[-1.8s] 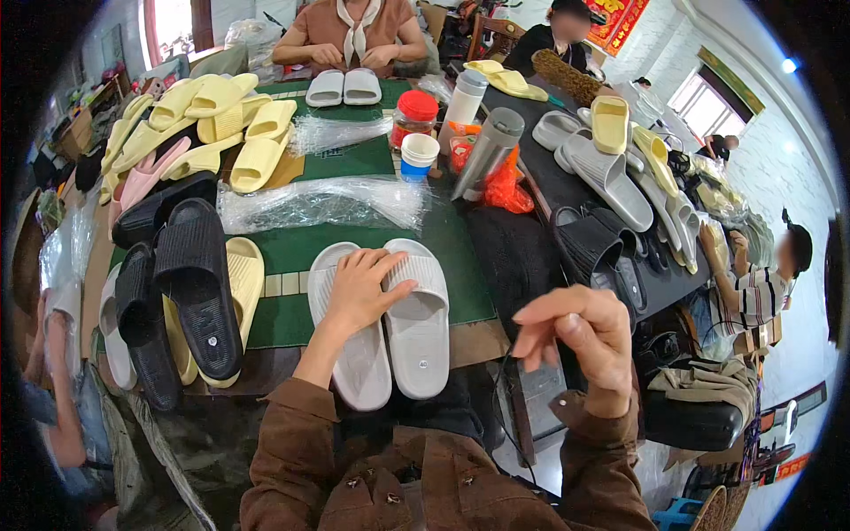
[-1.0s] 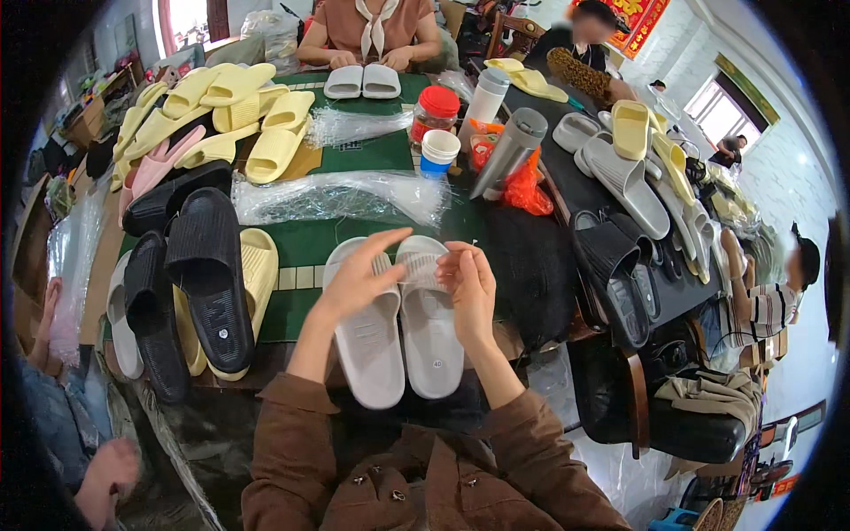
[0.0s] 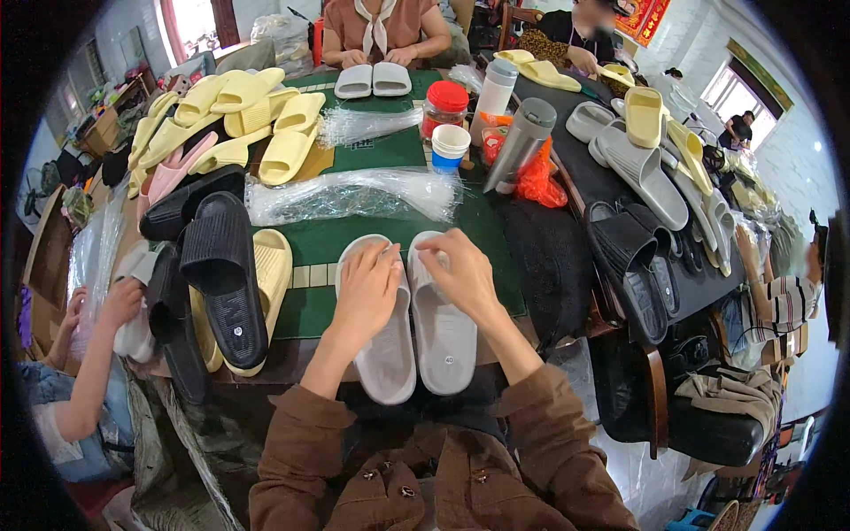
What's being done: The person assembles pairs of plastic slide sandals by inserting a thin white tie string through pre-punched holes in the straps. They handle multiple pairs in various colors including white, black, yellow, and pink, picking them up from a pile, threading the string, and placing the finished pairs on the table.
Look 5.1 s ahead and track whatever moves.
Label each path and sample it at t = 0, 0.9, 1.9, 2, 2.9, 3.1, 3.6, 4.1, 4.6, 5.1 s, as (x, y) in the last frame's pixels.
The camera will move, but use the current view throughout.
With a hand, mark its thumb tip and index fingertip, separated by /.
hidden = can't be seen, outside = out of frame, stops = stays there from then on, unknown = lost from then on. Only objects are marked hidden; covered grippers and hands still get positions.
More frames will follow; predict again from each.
light gray slide sandal (left foot): (379, 323) (379, 323) (379, 323) (379, 323) (379, 323) (379, 323) (379, 323) (368, 315) (327, 328) (237, 327)
light gray slide sandal (right foot): (442, 316) (442, 316) (442, 316) (442, 316) (442, 316) (442, 316) (442, 316) (443, 312) (407, 323) (303, 328)
thin white tie string: (408, 252) (391, 222) (394, 237) (393, 238) (399, 241) (405, 229) (412, 211) hidden hidden hidden
left hand: (396, 267)/(395, 247) (375, 233)/(371, 219) (385, 237)/(384, 236) (386, 237)/(385, 237) (399, 244)/(393, 242) (401, 248)/(398, 237) (427, 355)/(431, 325) (442, 319)/(423, 303) (404, 324)/(390, 314) (284, 329)/(282, 314)
right hand: (426, 254)/(423, 245) (418, 225)/(413, 226) (406, 239)/(408, 236) (406, 239)/(408, 236) (407, 241)/(407, 240) (414, 229)/(411, 231) (437, 216)/(428, 212) (559, 231)/(543, 219) (728, 314)/(730, 291) (678, 298)/(673, 276)

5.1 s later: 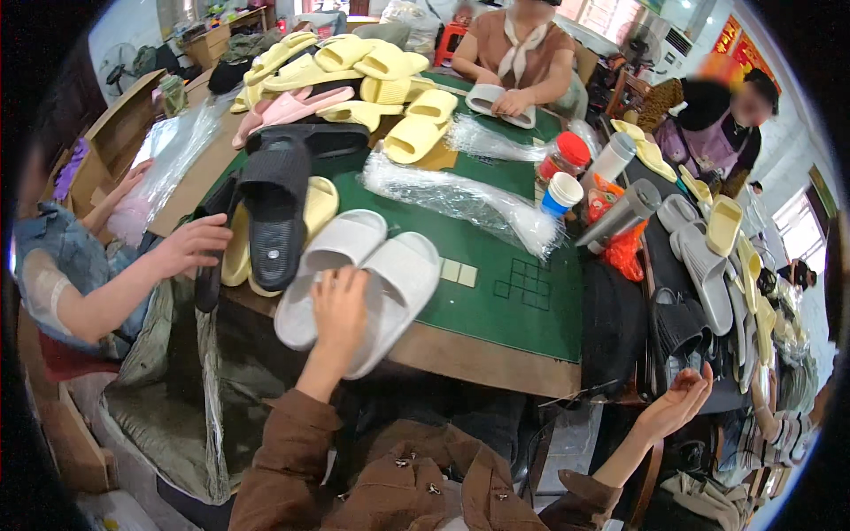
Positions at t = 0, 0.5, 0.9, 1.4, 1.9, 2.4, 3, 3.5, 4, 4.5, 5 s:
light gray slide sandal (left foot): (328, 272) (261, 244) stops
light gray slide sandal (right foot): (389, 299) (302, 258) (311, 257) stops
black slide sandal (left foot): (672, 345) (672, 345) (661, 350) (576, 364) (447, 326) stops
black slide sandal (right foot): (695, 339) (695, 339) (693, 343) (620, 326) (514, 316) (510, 331) stops
left hand: (362, 293)/(365, 278) (281, 250)/(283, 238) (320, 270)/(317, 245) (391, 301)/(393, 272) (445, 323)/(446, 286) (495, 306)/(497, 270) (505, 306)/(512, 277) (508, 292)/(506, 273) (503, 252)/(501, 236) (495, 256)/(499, 248) (481, 249)/(488, 234)
right hand: (705, 384)/(707, 365) (732, 389)/(733, 377) (673, 352)/(685, 343) (608, 350)/(625, 339) (482, 327)/(493, 308) (590, 299)/(579, 287) (628, 218)/(618, 188) (535, 250)/(524, 240) (532, 247)/(524, 243) (535, 237)/(533, 239) (518, 224)/(516, 224)

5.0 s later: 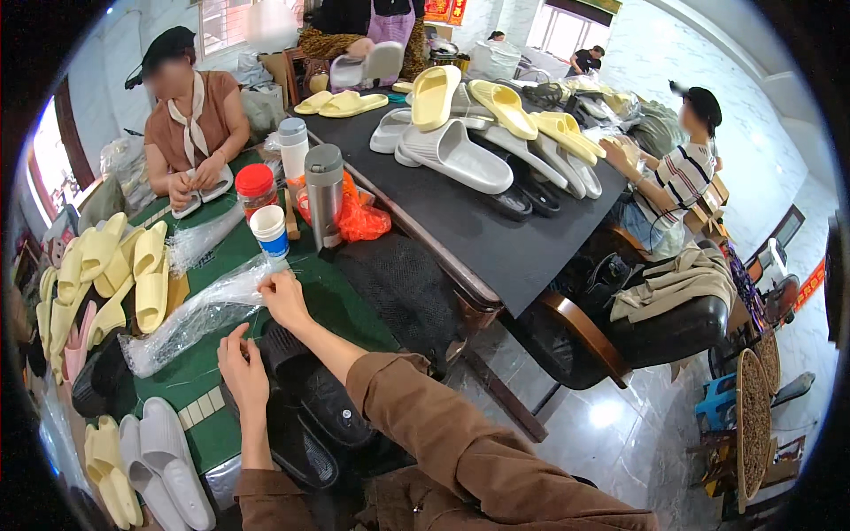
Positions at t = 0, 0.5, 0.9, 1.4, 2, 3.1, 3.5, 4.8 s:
thin white tie string: hidden (265, 292) (238, 353) (300, 401) (301, 405) (285, 368) (264, 336) (236, 319)
left hand: (248, 343)/(242, 326) (248, 335)/(237, 315) (199, 341)/(200, 332) (255, 436)/(251, 417) (293, 458)/(286, 437) (304, 374)/(289, 383) (301, 374)/(293, 387) (242, 343)/(234, 329)
right hand: (262, 289)/(261, 290) (254, 297)/(255, 293) (250, 342)/(251, 347) (345, 376)/(339, 367) (337, 387)/(331, 388) (289, 363)/(298, 370) (276, 324)/(274, 322) (249, 317)/(250, 312)

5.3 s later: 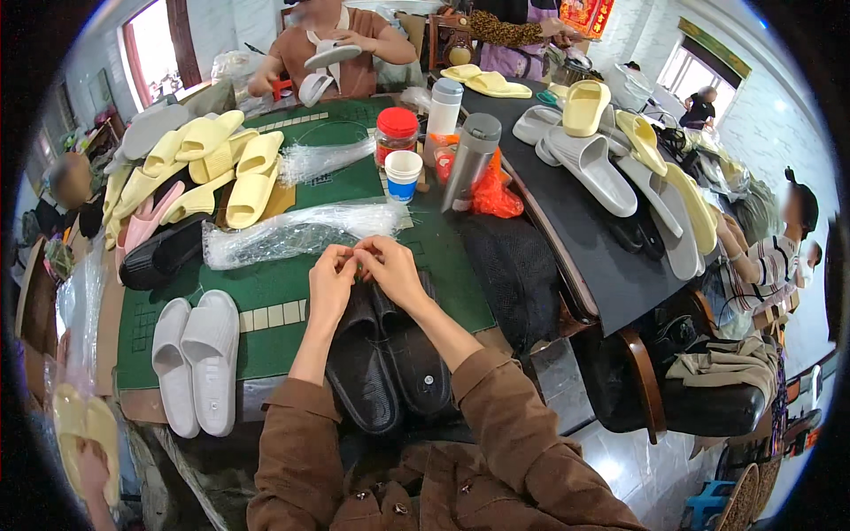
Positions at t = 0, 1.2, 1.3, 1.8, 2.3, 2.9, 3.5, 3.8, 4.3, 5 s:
yellow slide sandal (left foot): (586, 108) (586, 108) (586, 108) (586, 108) (586, 108) (586, 108) (586, 108) (586, 108) (586, 108) (540, 189)
yellow slide sandal (right foot): (639, 141) (639, 141) (639, 141) (639, 141) (639, 141) (639, 141) (639, 141) (639, 141) (639, 141) (616, 157)
light gray ribbed slide sandal: (591, 171) (591, 171) (591, 171) (591, 171) (591, 171) (591, 171) (591, 169) (618, 179) (623, 254) (605, 255)
right hand: (358, 251)/(358, 249) (369, 246)/(359, 247) (364, 249)/(356, 248) (365, 250)/(356, 245) (396, 224)/(384, 230) (501, 210)/(485, 207) (623, 195)/(621, 206) (657, 212)/(657, 211) (681, 279)/(675, 274) (557, 163)/(576, 154)

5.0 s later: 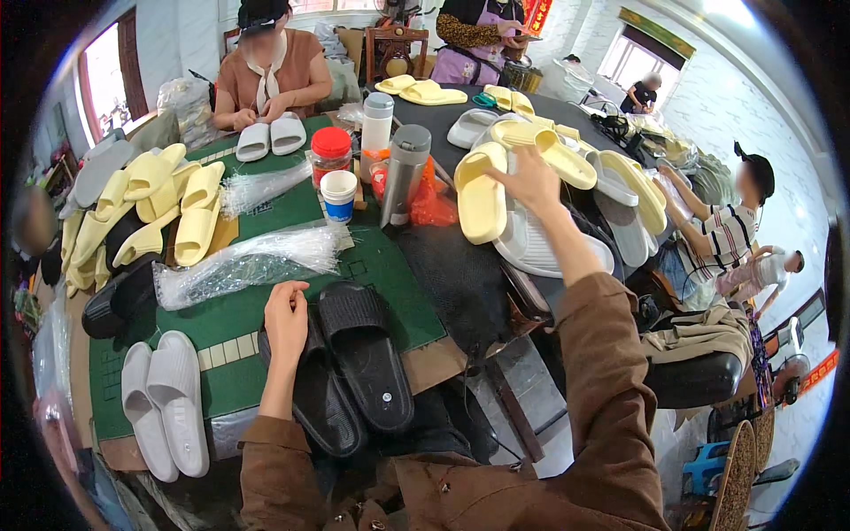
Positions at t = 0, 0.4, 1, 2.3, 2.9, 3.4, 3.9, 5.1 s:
black slide sandal (left foot): (317, 384) (317, 384) (317, 384) (248, 407) (163, 403) stops
black slide sandal (right foot): (365, 356) (365, 356) (365, 356) (308, 391) (205, 384) stops
yellow slide sandal (left foot): (481, 192) (523, 172) (529, 159) (522, 257) (320, 357) (308, 370) (293, 386) (306, 386)
yellow slide sandal (right foot): (546, 153) (561, 151) (561, 151) (529, 233) (355, 325) (352, 331) (344, 361) (367, 354)
left hand: (298, 292)/(302, 287) (304, 288)/(309, 284) (305, 289)/(311, 284) (294, 401)/(285, 380) (187, 395)/(182, 376) (273, 373)/(259, 346) (290, 360)/(281, 340) (307, 362)/(291, 340)
right hand: (495, 165)/(514, 154) (537, 145)/(542, 143) (547, 136)/(551, 142) (556, 238)/(552, 214) (344, 336)/(340, 308) (377, 297)/(378, 266) (376, 346)/(366, 311) (351, 249)/(357, 234)

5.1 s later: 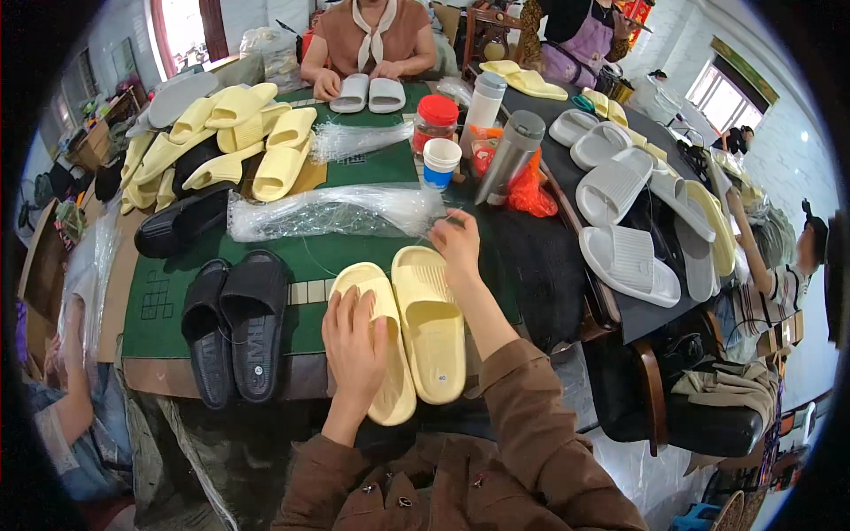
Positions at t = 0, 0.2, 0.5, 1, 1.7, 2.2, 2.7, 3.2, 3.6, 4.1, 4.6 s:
yellow slide sandal (left foot): (373, 344) (380, 344) (389, 343) (395, 342) (390, 345) stops
thin white tie string: hidden hidden hidden hidden (424, 206) (388, 268) (399, 241) (412, 248) (407, 232) (405, 231) (418, 239)
left hand: (379, 321)/(368, 295) (384, 322)/(372, 296) (390, 324)/(379, 298) (383, 324)/(373, 298) (389, 323)/(379, 297) (385, 313)/(377, 291) (379, 274)/(372, 256) (392, 256)/(393, 258) (402, 236)/(399, 236) (398, 239)/(396, 237) (395, 253)/(395, 253)
right hand: (441, 218)/(448, 205) (437, 221)/(446, 207) (436, 213)/(433, 213) (419, 217)/(423, 225) (446, 201)/(448, 208) (397, 272)/(391, 266) (415, 235)/(418, 233) (429, 231)/(430, 229) (418, 237)/(411, 237) (418, 235)/(413, 227) (438, 223)/(426, 223)

